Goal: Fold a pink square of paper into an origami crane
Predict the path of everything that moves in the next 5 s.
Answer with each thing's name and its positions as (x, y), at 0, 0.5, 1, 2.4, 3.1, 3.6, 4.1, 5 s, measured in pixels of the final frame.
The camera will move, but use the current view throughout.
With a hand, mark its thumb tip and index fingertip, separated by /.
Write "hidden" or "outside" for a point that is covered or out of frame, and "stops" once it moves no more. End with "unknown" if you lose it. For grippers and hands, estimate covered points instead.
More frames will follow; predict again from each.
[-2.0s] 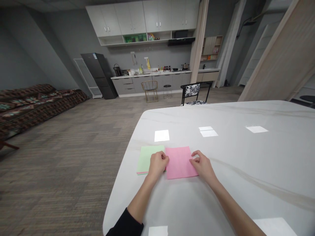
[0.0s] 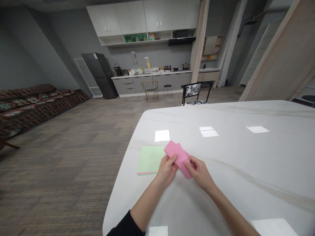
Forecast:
pink origami paper: (179, 158) (181, 164) (184, 173) (183, 173) (188, 174) (187, 165) (187, 176) (184, 171)
left hand: (178, 154)/(180, 153) (178, 155)/(179, 158) (182, 158)/(183, 159) (182, 157)/(182, 158) (182, 161)/(180, 162) (176, 158)/(175, 155) (186, 167)/(187, 170) (183, 157)/(185, 159)
right hand: (185, 161)/(185, 167) (185, 162)/(188, 160) (188, 157)/(185, 159) (188, 158)/(185, 159) (186, 163)/(187, 167) (194, 160)/(195, 163) (189, 162)/(191, 166) (192, 155)/(192, 161)

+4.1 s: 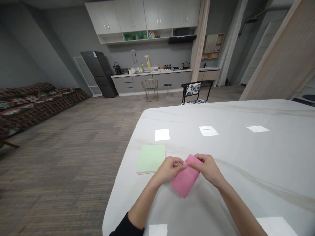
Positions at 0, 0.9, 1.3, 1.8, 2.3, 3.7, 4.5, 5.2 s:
pink origami paper: (188, 176) (185, 170) (185, 169) (185, 170) (185, 170) (186, 177) (181, 174) (186, 175)
left hand: (187, 166)/(188, 170) (183, 156)/(186, 159) (183, 156)/(186, 157) (184, 156)/(185, 158) (184, 156)/(185, 158) (183, 158)/(182, 155) (177, 153)/(177, 155) (189, 169)/(192, 169)
right hand: (190, 161)/(192, 166) (193, 154)/(193, 160) (192, 154)/(192, 158) (192, 155)/(190, 155) (191, 155)/(192, 161) (189, 158)/(191, 165) (182, 167)/(185, 172) (188, 159)/(192, 151)

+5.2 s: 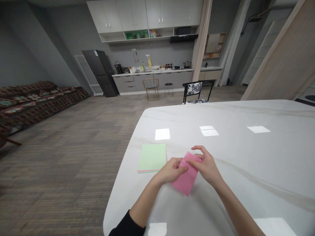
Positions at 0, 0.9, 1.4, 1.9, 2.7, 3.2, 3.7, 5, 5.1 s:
pink origami paper: (188, 174) (187, 171) (187, 170) (187, 170) (184, 172) (182, 172) (183, 179) (183, 157) (184, 160)
left hand: (190, 168)/(193, 168) (184, 156)/(188, 162) (184, 156)/(187, 162) (184, 156)/(187, 161) (181, 155)/(182, 156) (179, 152)/(179, 156) (187, 161)/(185, 155) (184, 160)/(184, 160) (185, 163)/(185, 160)
right hand: (189, 158)/(193, 150) (192, 155)/(190, 157) (192, 155)/(190, 157) (192, 154)/(189, 156) (190, 156)/(188, 160) (189, 157)/(189, 161) (186, 160)/(185, 162) (189, 157)/(190, 158) (191, 155)/(193, 158)

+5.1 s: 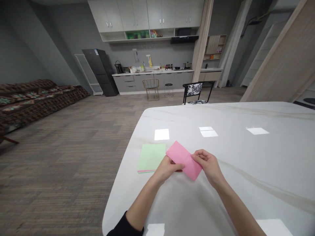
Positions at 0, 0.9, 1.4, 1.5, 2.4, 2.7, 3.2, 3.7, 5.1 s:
pink origami paper: (184, 160) (185, 164) (185, 171) (185, 171) (184, 174) (184, 172) (184, 169) (183, 165) (181, 159)
left hand: (186, 163)/(185, 160) (179, 152)/(181, 152) (181, 155)/(181, 149) (181, 155)/(181, 149) (181, 156)/(181, 151) (177, 154)/(177, 148) (176, 166)/(179, 159) (177, 164)/(179, 156) (178, 168)/(179, 154)
right hand: (191, 155)/(193, 158) (189, 159)/(188, 164) (186, 160)/(189, 169) (186, 160)/(188, 169) (185, 162)/(195, 170) (187, 160)/(195, 169) (188, 159)/(189, 167) (188, 161)/(183, 161) (178, 170)/(180, 159)

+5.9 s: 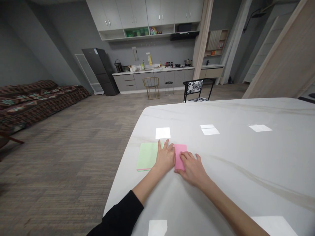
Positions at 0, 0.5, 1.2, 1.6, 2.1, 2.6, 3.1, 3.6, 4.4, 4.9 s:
pink origami paper: (180, 158) (181, 158) (181, 158) (181, 158) (184, 162) (186, 158) (187, 167) (187, 167) (183, 160) (184, 159)
left hand: (175, 154)/(177, 150) (176, 153)/(178, 151) (181, 172)/(177, 149) (187, 172)/(175, 151) (184, 165)/(179, 155) (180, 156)/(182, 157) (185, 158)/(185, 162) (185, 158)/(185, 163) (181, 153)/(182, 155) (182, 153)/(183, 154)
right hand: (176, 169)/(179, 157) (187, 160)/(180, 155) (189, 158)/(187, 150) (187, 160)/(191, 161) (188, 162)/(193, 162) (191, 153)/(192, 153) (191, 149)/(191, 155) (191, 149)/(191, 155) (192, 148)/(191, 155) (189, 151)/(186, 150)

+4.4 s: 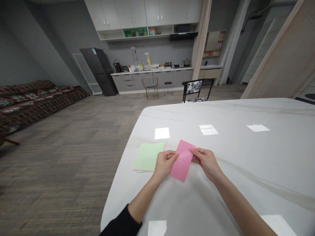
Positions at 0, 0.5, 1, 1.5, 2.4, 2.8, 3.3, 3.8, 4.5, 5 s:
pink origami paper: (183, 161) (184, 160) (184, 160) (185, 162) (184, 171) (185, 174) (186, 175) (177, 164) (176, 154) (181, 164)
left hand: (181, 154)/(181, 156) (181, 154)/(182, 155) (181, 154)/(182, 156) (182, 156)/(182, 159) (187, 156)/(184, 156) (186, 155)/(186, 157) (183, 153)/(182, 154) (170, 145)/(169, 145) (162, 147)/(162, 150) (178, 160)/(179, 169)
right hand: (192, 149)/(191, 155) (188, 152)/(186, 151) (189, 151)/(187, 151) (190, 150)/(189, 152) (181, 158)/(183, 163) (180, 159)/(182, 165) (184, 156)/(187, 167) (183, 158)/(186, 169) (184, 154)/(183, 152) (188, 151)/(188, 154)

